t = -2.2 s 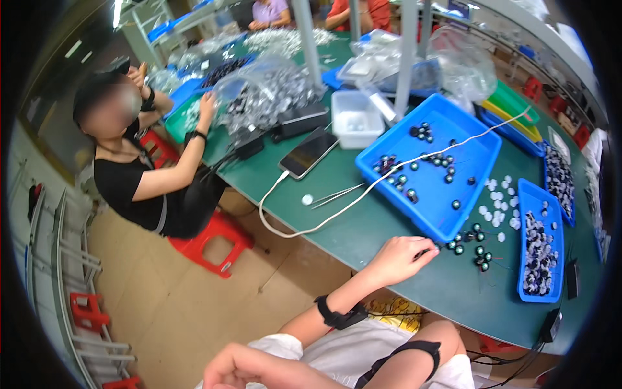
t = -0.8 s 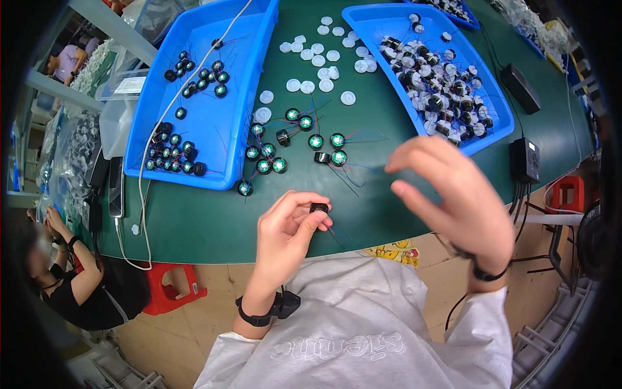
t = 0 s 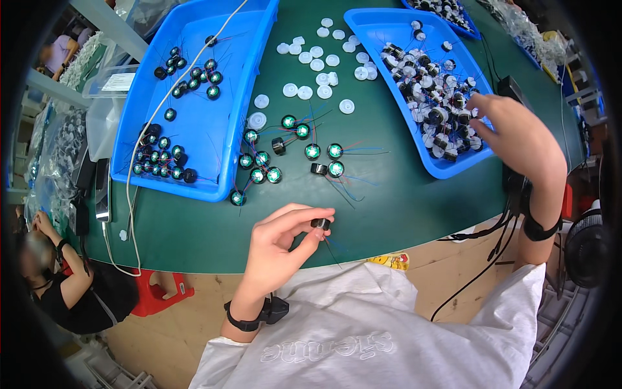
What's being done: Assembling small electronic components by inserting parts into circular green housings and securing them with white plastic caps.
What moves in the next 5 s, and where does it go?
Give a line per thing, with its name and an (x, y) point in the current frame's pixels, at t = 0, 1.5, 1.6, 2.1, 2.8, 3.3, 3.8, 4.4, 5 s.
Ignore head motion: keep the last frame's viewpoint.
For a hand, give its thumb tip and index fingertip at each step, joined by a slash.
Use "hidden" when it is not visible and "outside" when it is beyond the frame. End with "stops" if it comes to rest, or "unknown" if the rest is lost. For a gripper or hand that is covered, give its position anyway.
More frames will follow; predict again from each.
black round component with green circuit board and wires: (321, 224) (287, 232) (271, 227) (284, 263) (385, 219) (422, 209) (393, 203) (390, 203) (383, 211)
white plastic cap: hidden (274, 119) (288, 174) (254, 223) (233, 206) (53, 257) (54, 257) (58, 253) hidden
left hand: (320, 233)/(331, 209) (310, 244)/(310, 207) (289, 239)/(293, 196) (228, 253)/(278, 207) (233, 219)/(235, 200) (54, 255)/(58, 257) (54, 256)/(57, 256) (59, 253)/(61, 252) (58, 251)/(61, 248)
right hand: (479, 122)/(478, 108) (341, 203)/(302, 113) (352, 304)/(312, 182) (348, 265)/(344, 194) (377, 227)/(382, 202) (421, 214)/(420, 196) (394, 207)/(390, 195) (391, 207)/(388, 195) (385, 216)/(381, 203)

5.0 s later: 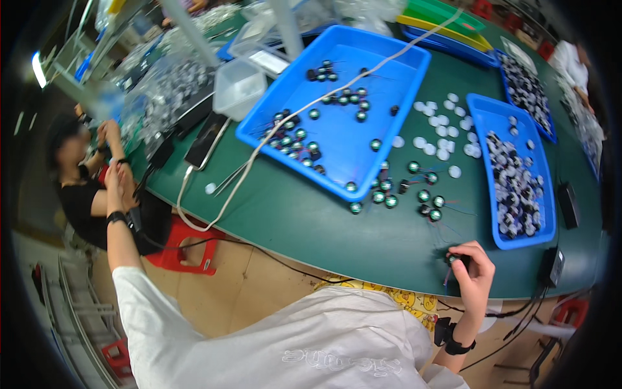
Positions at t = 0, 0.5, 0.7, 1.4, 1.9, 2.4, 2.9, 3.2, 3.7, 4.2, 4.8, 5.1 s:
black round component with green circuit board and wires: (453, 259) (450, 259) (450, 259) (451, 258) (451, 257) (431, 247) (437, 246) (483, 271) (437, 267) (408, 244) (420, 229) (419, 237)
left hand: (113, 162)/(117, 162) (114, 162)/(118, 160) (114, 161)/(118, 159) (117, 166)/(118, 162) (182, 149)/(180, 139) (421, 257)/(428, 237) (427, 255)/(427, 243) (480, 280)/(478, 267) (435, 271)/(430, 262) (410, 241)/(403, 241) (419, 225)/(404, 230) (414, 252)/(412, 228)
right hand: (453, 263)/(453, 252) (449, 263)/(451, 253) (450, 263)/(451, 251) (449, 262)/(451, 250) (449, 261)/(451, 247) (431, 254)/(435, 239) (439, 248)/(442, 234) (480, 277)/(492, 260) (446, 267)/(455, 253) (440, 259)/(445, 249) (456, 251)/(453, 250) (443, 254)/(454, 257)

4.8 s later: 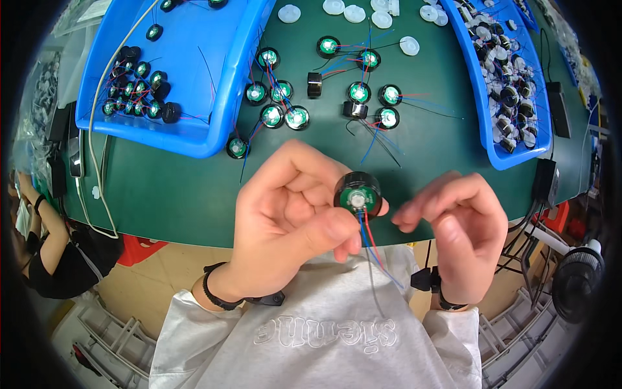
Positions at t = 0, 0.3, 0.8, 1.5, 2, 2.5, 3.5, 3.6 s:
black round component with green circuit board and wires: (358, 195) (358, 206) (323, 202) (333, 241) (332, 230) (346, 244) (359, 266) (360, 265)
white plastic cap: (409, 46) (409, 46) (409, 46) (446, 159) (426, 234) (380, 249) (388, 276) (388, 275)
left hand: (346, 217)/(328, 185) (353, 241)/(340, 186) (319, 220)/(332, 184) (358, 258)/(332, 223) (353, 247)/(348, 221) (351, 266)/(367, 223) (362, 287)/(381, 264) (363, 287)/(379, 261)
right hand: (439, 218)/(432, 205) (414, 245)/(437, 232) (429, 69)/(409, 33) (443, 196)/(465, 120) (425, 240)/(518, 99) (435, 248)/(497, 173) (440, 238)/(408, 223) (443, 238)/(410, 222)

